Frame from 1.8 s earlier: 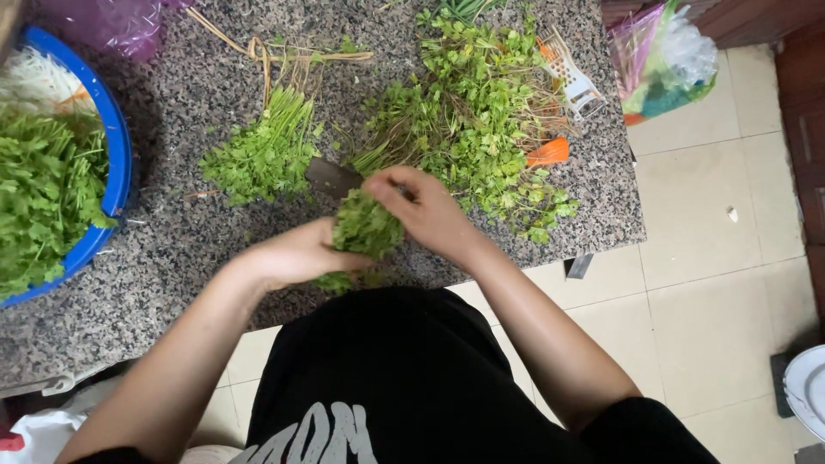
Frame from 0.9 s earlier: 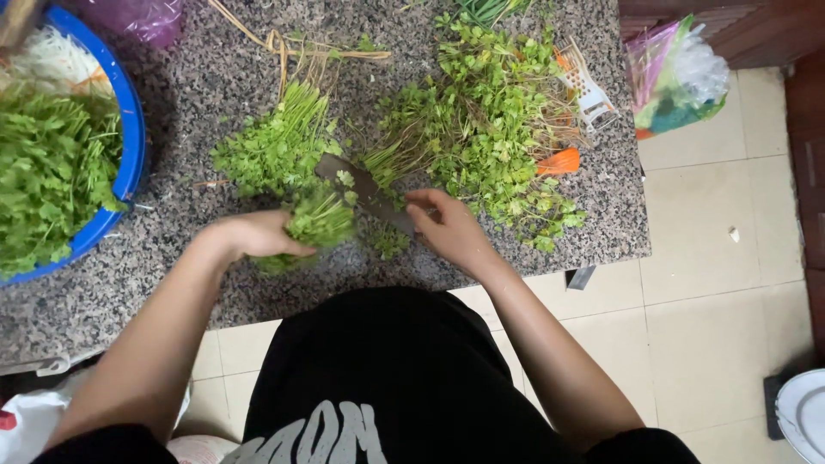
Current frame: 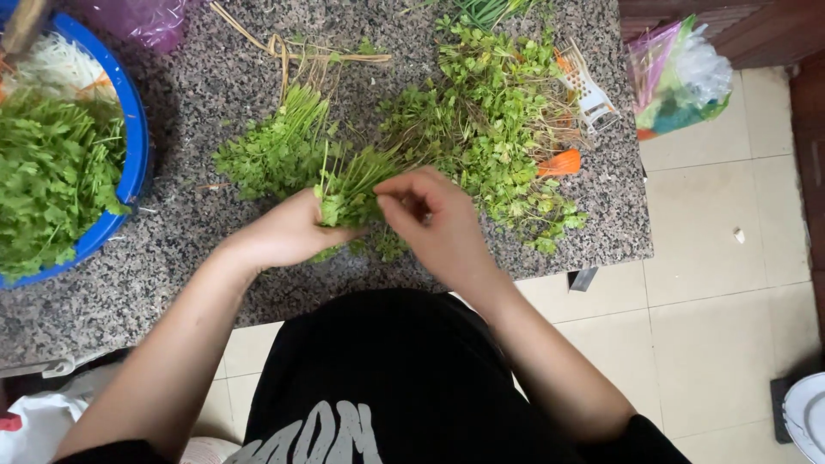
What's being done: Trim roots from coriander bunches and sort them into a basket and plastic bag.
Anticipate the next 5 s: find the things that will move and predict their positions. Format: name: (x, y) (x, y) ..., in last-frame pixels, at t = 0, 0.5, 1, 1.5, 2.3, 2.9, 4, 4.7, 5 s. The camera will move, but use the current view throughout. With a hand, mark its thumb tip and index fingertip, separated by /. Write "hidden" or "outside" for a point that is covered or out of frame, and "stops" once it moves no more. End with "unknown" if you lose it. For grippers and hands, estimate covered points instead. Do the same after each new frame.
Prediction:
trimmed coriander bunch: (353, 189) (356, 183) (357, 175) (342, 171) (331, 161) (358, 177) (366, 196) (376, 200) (369, 215)
left hand: (360, 238)/(370, 211) (365, 233)/(376, 200) (365, 222)/(366, 177) (359, 217)/(357, 184) (377, 206)/(390, 179) (351, 201)/(360, 147) (360, 206)/(357, 172) (364, 209)/(365, 172) (370, 223)/(371, 191)
right hand: (383, 205)/(383, 193) (388, 195)/(397, 187) (376, 196)/(388, 186) (462, 162)/(457, 161) (456, 169)/(452, 161) (473, 156)/(466, 135) (407, 185)/(412, 173) (426, 184)/(410, 133) (394, 223)/(373, 194)

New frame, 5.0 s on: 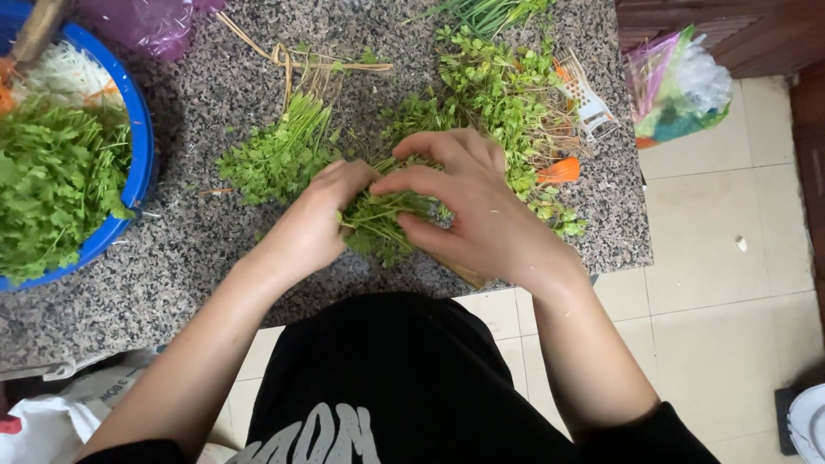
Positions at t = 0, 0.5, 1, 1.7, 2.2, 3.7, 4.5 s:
trimmed coriander bunch: (376, 217) (374, 213) (311, 183) (349, 185) (344, 185) (332, 176) (332, 168)
left hand: (377, 224)/(378, 192) (371, 219)/(376, 188) (363, 198)/(356, 176) (371, 206)/(375, 174) (356, 196)/(356, 151) (347, 192)/(344, 158) (337, 185)/(342, 154)
right hand: (400, 223)/(380, 195) (460, 165)/(458, 152) (510, 153)/(511, 137) (484, 142)/(483, 123) (353, 171)/(358, 157) (345, 174)/(354, 164) (381, 144)/(383, 134)

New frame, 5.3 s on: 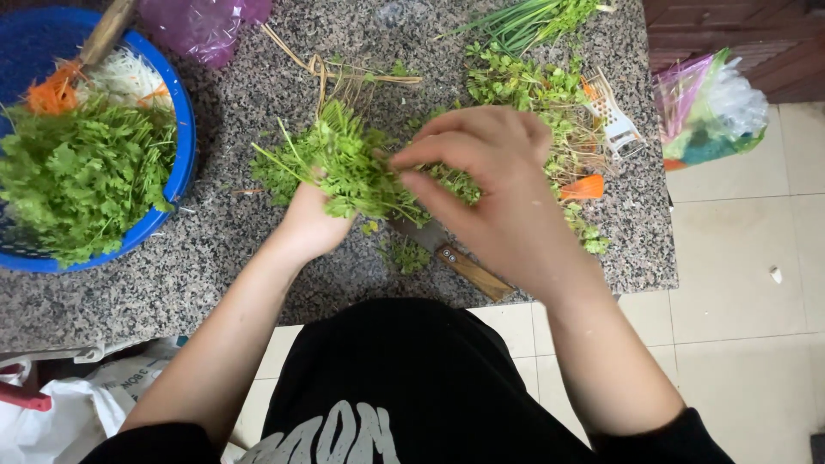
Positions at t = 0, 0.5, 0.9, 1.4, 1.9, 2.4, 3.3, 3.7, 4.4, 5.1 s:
trimmed coriander bunch: (349, 168) (360, 174) (362, 169) (377, 167) (362, 165) (331, 144) (322, 140) (320, 140) (288, 156) (84, 127)
left hand: (373, 188)/(383, 164) (375, 190)/(379, 168) (373, 199)/(380, 150) (374, 202)/(379, 163) (360, 207)/(358, 172) (367, 192)/(376, 152) (364, 174)/(354, 142) (364, 175)/(357, 146) (297, 193)/(298, 160) (134, 174)/(103, 123)
right hand: (402, 190)/(399, 165) (383, 193)/(397, 157) (398, 170)/(412, 153) (442, 144)/(446, 136) (479, 126)/(479, 121) (440, 178)/(441, 173) (416, 181)/(416, 162) (392, 188)/(395, 174) (431, 169)/(429, 160) (417, 197)/(412, 186)

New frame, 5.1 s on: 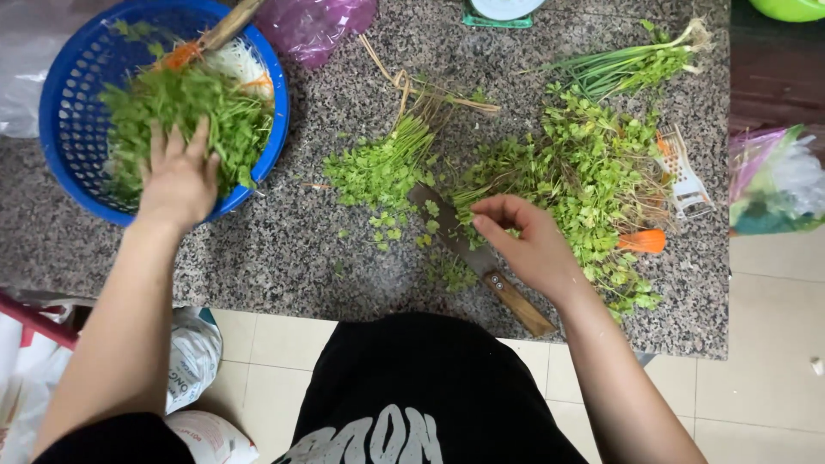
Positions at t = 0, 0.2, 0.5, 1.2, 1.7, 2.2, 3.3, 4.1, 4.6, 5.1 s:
coriander bunch with roots: (383, 165) (383, 165) (383, 165) (403, 161) (410, 178) (394, 181) (394, 181) (412, 170) (389, 197) (377, 202)
wooden-handled kitchen knife: (485, 268) (485, 268) (480, 269) (487, 257) (516, 251) (514, 234) (500, 217) (521, 246) (511, 253) (501, 237)
left hand: (218, 162)/(202, 113) (218, 163)/(192, 122) (219, 172)/(187, 104) (413, 178)/(384, 131) (402, 186)/(389, 152) (286, 210)/(298, 199) (206, 132)/(192, 121) (438, 193)/(397, 142) (408, 178)/(401, 172) (386, 177)/(407, 181)
right hand: (478, 223)/(474, 212) (483, 228)/(479, 218) (492, 266)/(498, 265) (510, 297)/(518, 276) (525, 283)/(534, 277) (514, 259)/(522, 259) (499, 242)/(503, 245) (524, 272)/(530, 271) (515, 279)/(524, 270) (504, 262)/(517, 258)

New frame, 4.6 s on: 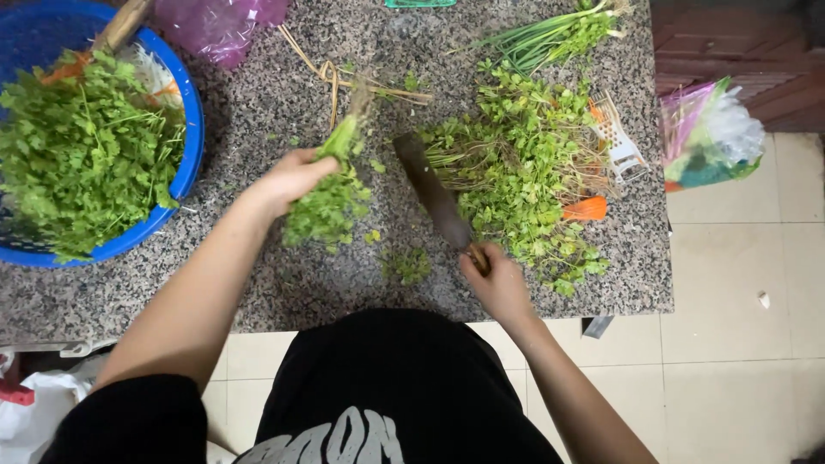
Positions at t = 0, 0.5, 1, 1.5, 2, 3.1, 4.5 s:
coriander bunch with roots: (330, 191) (315, 197) (336, 213) (342, 214) (354, 219) (388, 242) (346, 204)
wooden-handled kitchen knife: (458, 235) (446, 220) (445, 220) (450, 228) (431, 231) (478, 176) (478, 176)
left hand: (342, 169)/(337, 163) (317, 172)/(342, 173) (363, 193)/(351, 184) (382, 194)/(349, 175) (365, 202)/(361, 199) (421, 227)/(421, 220) (347, 232)/(336, 223)
right hand: (463, 260)/(472, 249) (452, 244)/(466, 238) (454, 257)/(463, 226) (460, 262)/(468, 233) (438, 261)/(448, 247) (432, 209)/(445, 171) (461, 190)/(452, 183)

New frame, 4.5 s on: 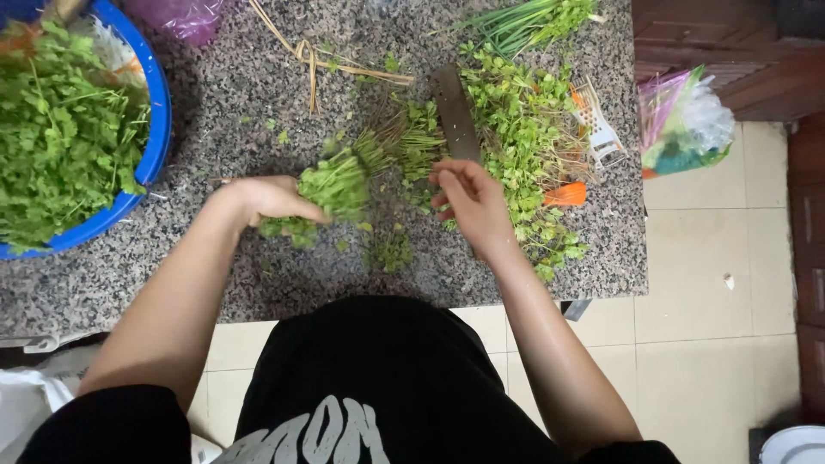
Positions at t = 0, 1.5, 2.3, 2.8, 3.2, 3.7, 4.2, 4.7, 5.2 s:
coriander bunch with roots: (327, 191) (322, 162) (305, 151) (321, 164) (311, 163) (321, 158) (328, 160) stops
left hand: (329, 220)/(317, 210) (326, 208)/(323, 211) (309, 180)/(347, 181) (297, 193)/(351, 201) (279, 189)/(333, 193) (306, 184)/(359, 176) (337, 196)/(366, 180) (337, 205)/(377, 181) (341, 200)/(360, 192)
right hand: (446, 176)/(437, 169) (461, 123)/(443, 118) (392, 166)/(385, 159) (361, 173)/(357, 167) (404, 149)/(396, 147) (435, 157)/(458, 113) (378, 183)/(385, 174) (469, 158)/(480, 159) (418, 179)/(423, 146)

